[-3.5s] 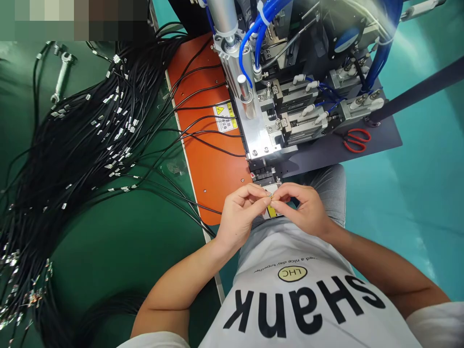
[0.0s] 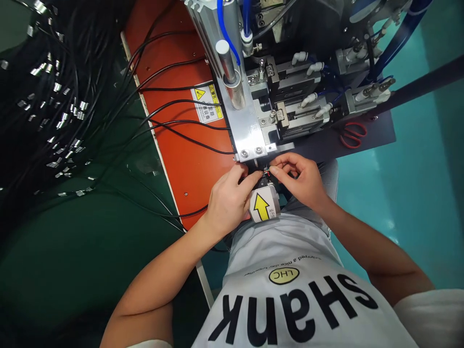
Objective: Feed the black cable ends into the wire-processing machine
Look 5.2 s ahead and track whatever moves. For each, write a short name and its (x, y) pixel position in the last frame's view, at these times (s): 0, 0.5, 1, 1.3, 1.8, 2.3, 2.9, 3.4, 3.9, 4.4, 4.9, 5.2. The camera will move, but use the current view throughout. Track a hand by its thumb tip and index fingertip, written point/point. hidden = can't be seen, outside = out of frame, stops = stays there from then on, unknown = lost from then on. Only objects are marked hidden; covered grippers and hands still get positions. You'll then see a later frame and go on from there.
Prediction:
black cable with stripped end: (194, 212) (195, 212) (194, 212) (193, 213) (192, 214) (192, 214) (191, 215) (190, 214) (188, 214) (178, 195) (194, 194) (194, 194)
black cable with stripped end: hidden hidden hidden hidden hidden hidden hidden hidden hidden hidden (177, 226) (167, 232)
left hand: (251, 184)/(261, 174) (252, 185)/(261, 174) (248, 184)/(261, 174) (247, 185)/(261, 175) (247, 185)/(261, 174) (249, 183)/(261, 174) (250, 182)/(262, 173) (245, 186)/(258, 172) (235, 205)/(237, 181) (224, 199)/(236, 180) (216, 266)/(217, 264) (215, 268)/(210, 272)
right hand: (271, 169)/(272, 168) (268, 167)/(270, 171) (265, 166)/(268, 167) (269, 166)/(269, 169) (272, 166)/(271, 169) (275, 176)/(278, 174) (276, 168)/(275, 171) (283, 169)/(274, 162) (271, 161)/(272, 169) (269, 165)/(271, 170) (303, 178)/(299, 187) (316, 187)/(312, 194)

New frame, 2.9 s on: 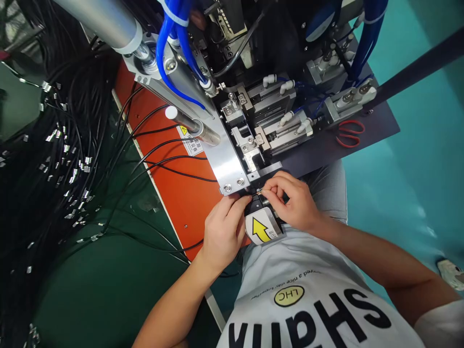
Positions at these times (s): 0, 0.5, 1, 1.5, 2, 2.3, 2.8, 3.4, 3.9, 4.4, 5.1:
black cable with stripped end: (194, 246) (193, 244) (191, 244) (181, 226) (197, 220) stops
black cable with stripped end: hidden hidden hidden hidden (182, 259) (172, 268) (165, 287) (154, 307) (174, 292) (175, 290) (170, 306)
left hand: (242, 210)/(252, 199) (238, 215)/(248, 199) (233, 234)/(228, 211) (221, 229)/(227, 210) (225, 295)/(226, 292) (223, 299)/(219, 304) (220, 297)/(215, 307) (232, 293)/(235, 284) (260, 271)/(266, 260) (257, 271)/(262, 262) (267, 289)/(269, 291)
right hand: (267, 192)/(266, 195) (274, 191)/(263, 185) (259, 186)/(264, 192) (258, 190)/(263, 193) (293, 202)/(294, 208) (308, 211)/(307, 217) (290, 255)/(292, 263) (267, 293)/(263, 278) (292, 251)/(285, 243) (269, 269)/(272, 258) (272, 282)/(274, 280)

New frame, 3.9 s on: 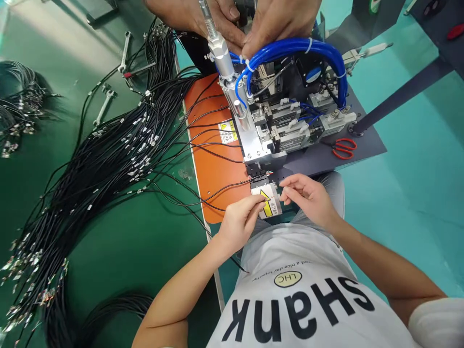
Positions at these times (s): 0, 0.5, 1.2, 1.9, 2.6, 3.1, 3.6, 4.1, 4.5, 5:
left hand: (262, 208)/(267, 202) (260, 207)/(264, 202) (267, 208)/(268, 207) (263, 202)/(264, 201) (259, 197)/(257, 199) (258, 195)/(262, 197) (261, 201)/(259, 201) (258, 197)/(258, 198) stops
right hand: (285, 191)/(282, 189) (268, 204)/(271, 201) (270, 208)/(271, 210) (269, 201)/(270, 207) stops

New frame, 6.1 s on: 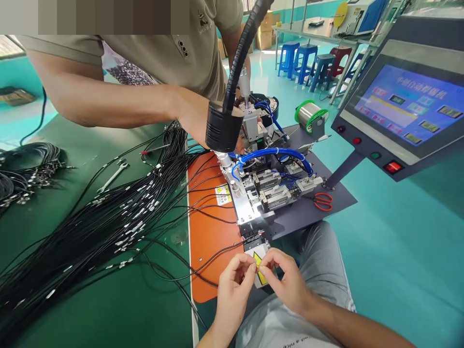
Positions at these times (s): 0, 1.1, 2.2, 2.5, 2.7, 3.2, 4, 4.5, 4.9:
black cable with stripped end: (203, 278) (216, 273) (214, 275) (213, 275) (213, 275) (212, 275) (211, 270) (205, 277) (204, 278)
right hand: (264, 267)/(265, 274) (269, 269)/(271, 274) (268, 270)/(270, 274) (268, 269)/(270, 273) (268, 269)/(270, 273) (268, 270)/(270, 275) (267, 269)/(269, 277) (262, 265)/(261, 265) (261, 265)/(261, 268)

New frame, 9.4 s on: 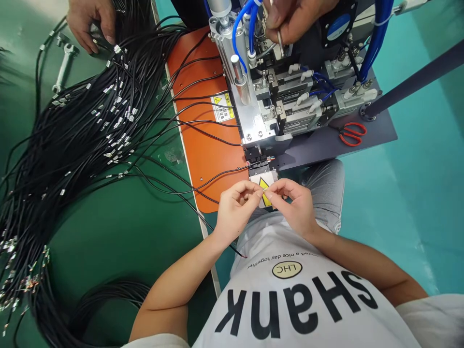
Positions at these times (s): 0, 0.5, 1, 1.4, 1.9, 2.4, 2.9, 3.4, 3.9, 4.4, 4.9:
black cable with stripped end: (205, 196) (203, 197) (198, 197) (197, 197) (193, 195) (191, 192) (184, 185) (180, 187) (188, 187) (191, 184) (183, 173)
left hand: (264, 191)/(262, 194) (264, 193)/(263, 196) (262, 202)/(264, 204) (265, 201)/(268, 203) (268, 199)/(262, 204) (264, 197)/(263, 201) (234, 183)/(239, 167) (233, 185)/(237, 168) (236, 185)/(239, 169) (236, 184)/(239, 167) (233, 164)/(232, 146)
right hand: (268, 194)/(268, 196) (269, 192)/(265, 190) (272, 191)/(271, 199) (273, 194)/(274, 204) (272, 195)/(274, 204) (275, 202)/(276, 210) (274, 204)/(275, 212) (274, 205)/(276, 215) (273, 214)/(274, 223) stops

